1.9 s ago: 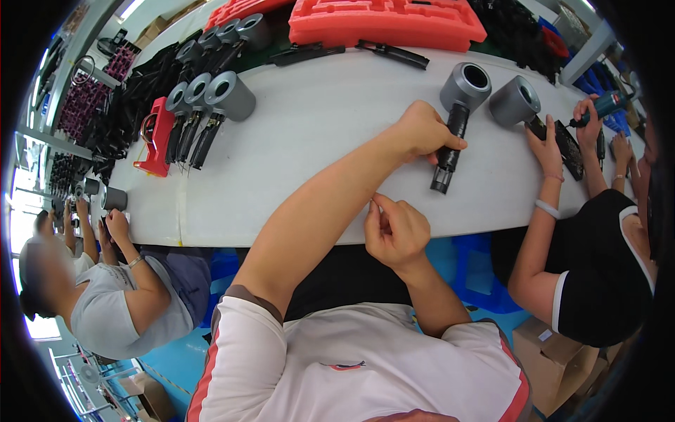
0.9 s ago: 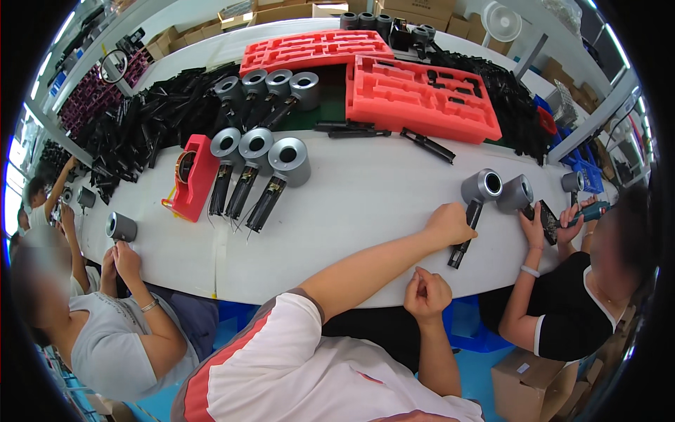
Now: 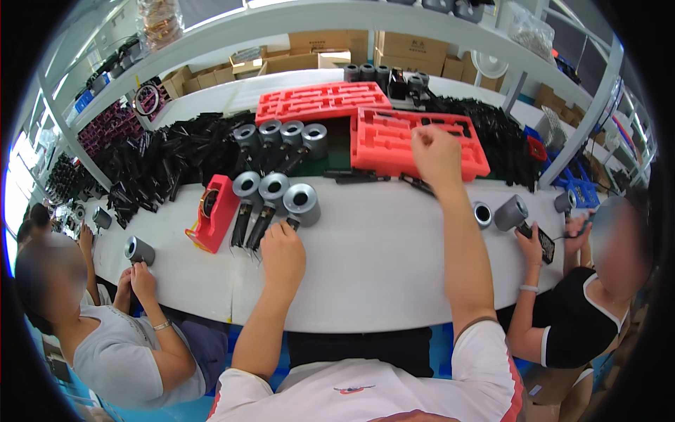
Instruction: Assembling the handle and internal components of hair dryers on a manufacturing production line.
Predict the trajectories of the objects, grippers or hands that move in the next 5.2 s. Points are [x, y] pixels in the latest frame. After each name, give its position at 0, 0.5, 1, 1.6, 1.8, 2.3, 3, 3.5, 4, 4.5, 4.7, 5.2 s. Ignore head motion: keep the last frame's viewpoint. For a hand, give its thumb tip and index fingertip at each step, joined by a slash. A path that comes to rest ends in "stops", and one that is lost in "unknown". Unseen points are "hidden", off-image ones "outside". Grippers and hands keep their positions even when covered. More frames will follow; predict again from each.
grey hair dryer with black handle: [295, 218] [370, 249] [367, 252] stops
small black cylindrical motor: hidden hidden hidden [380, 275] [352, 299] [338, 278] [330, 268] [339, 271] [340, 272] [343, 272] [345, 274] [350, 276]
left hand: [292, 238]/[285, 221] [360, 264]/[366, 259] [365, 270]/[375, 271] [347, 288]/[342, 267] [356, 308]/[353, 280] [342, 289]/[338, 262] [337, 274]/[332, 250] [338, 281]/[341, 253] [333, 280]/[343, 254] [341, 282]/[344, 254] [342, 282]/[345, 255] [344, 281]/[353, 256]
right hand: [417, 136]/[418, 137] [382, 118]/[391, 117] [398, 104]/[407, 112] [385, 284]/[392, 256] [357, 309]/[360, 287] [362, 271]/[360, 259] [355, 272]/[354, 261] [354, 273]/[356, 265] [358, 273]/[356, 267] stops

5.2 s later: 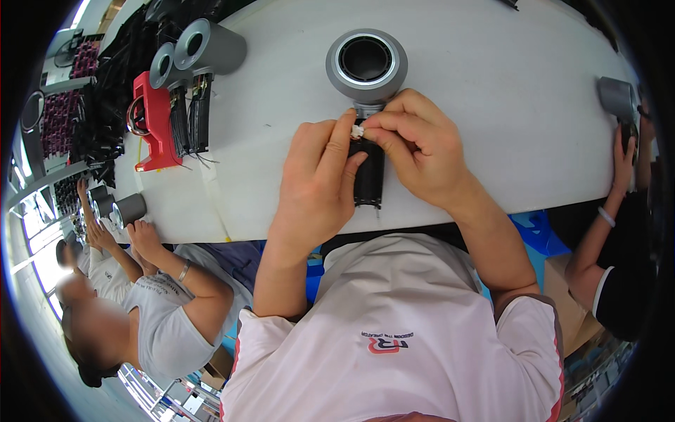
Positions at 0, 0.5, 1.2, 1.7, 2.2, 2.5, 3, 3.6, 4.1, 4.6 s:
grey hair dryer with black handle: [368, 108] [363, 114] [367, 113] [369, 112] [337, 123] [302, 157] [304, 125] [312, 127] [328, 119] [320, 118]
small black cylindrical motor: [358, 146] [375, 152] [389, 161] [389, 157] [367, 172] [336, 208] [333, 162] [343, 161] [359, 153] [361, 149]
left hand: [352, 153]/[355, 110] [349, 155]/[345, 114] [372, 156]/[387, 136] [403, 163]/[399, 152] [363, 186]/[379, 138] [325, 224]/[348, 156] [324, 163]/[346, 132] [331, 158]/[353, 135] [359, 156]/[366, 137] [358, 145]/[367, 136]
right hand: [371, 130]/[371, 122] [386, 165]/[378, 128] [400, 178]/[381, 146] [398, 173]/[385, 140] [409, 174]/[408, 151] [379, 209]/[374, 195] [388, 208]/[377, 199] [400, 200]/[389, 195] [395, 187]/[400, 193] [408, 190]/[410, 190]

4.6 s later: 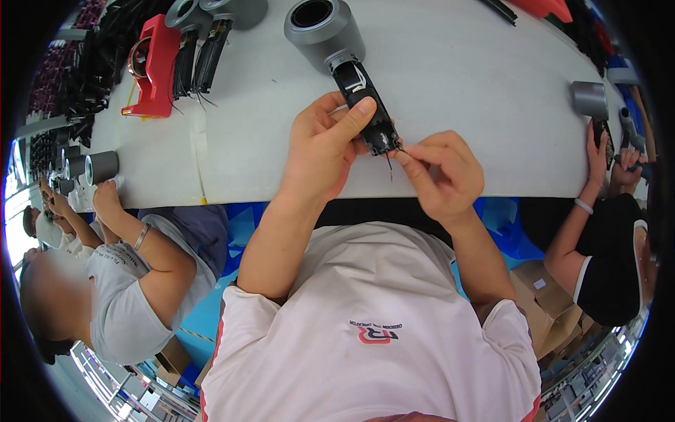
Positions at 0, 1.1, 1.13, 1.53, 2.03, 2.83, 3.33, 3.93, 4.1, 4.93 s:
black plastic handle cover: [501, 11] [501, 11] [501, 11] [501, 11] [501, 11] [501, 11] [442, 25] [459, 104] [448, 99] [358, 100]
left hand: [366, 98]/[370, 99] [378, 99]/[382, 105] [379, 100]/[383, 105] [388, 103]/[385, 108] [378, 94]/[382, 103] [362, 108]/[366, 113] [374, 114]/[369, 113] [366, 116]/[362, 94] [368, 115]/[363, 92] [360, 92]/[382, 95]
right hand: [404, 153]/[410, 149] [393, 159]/[397, 151] [392, 159]/[397, 151] [393, 153]/[399, 148] [395, 150]/[399, 152] [425, 100]/[423, 95] [453, 35]/[461, 8] [473, 126]/[487, 106] [452, 118]/[465, 92] [371, 123]/[372, 87]

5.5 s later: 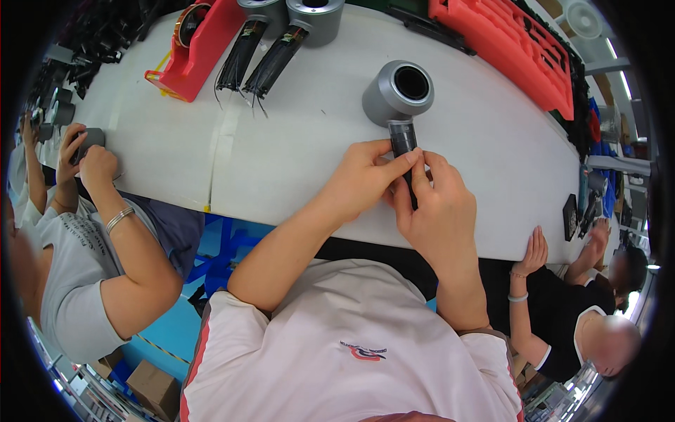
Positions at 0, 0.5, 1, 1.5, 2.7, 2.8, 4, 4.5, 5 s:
grey hair dryer with black handle: [400, 121] [386, 108] [382, 105] [450, 106] [558, 170] [555, 174] [555, 179] stops
grey hair dryer with black handle: [298, 30] [298, 30] [298, 30] [298, 30] [298, 30] [298, 30] [283, 29] [347, 69] [384, 99]
black plastic handle cover: [406, 160] [414, 171] [432, 175] [464, 168] [551, 191] [547, 195] [543, 203] stops
left hand: [414, 152]/[419, 160] [392, 155]/[394, 137] [363, 172]/[378, 111] [428, 157]/[429, 128] [545, 180]/[529, 169] [539, 202]/[525, 186] [269, 56]/[251, 34] [334, 94]/[322, 67] [373, 131]/[360, 99]
right hand: [407, 181]/[418, 153] [405, 196]/[420, 155] [391, 207]/[426, 165] [422, 198]/[448, 159] [535, 191]/[530, 190] [528, 198]/[528, 199] [574, 246]/[560, 239] [555, 226]/[551, 222] [545, 193]/[539, 200]

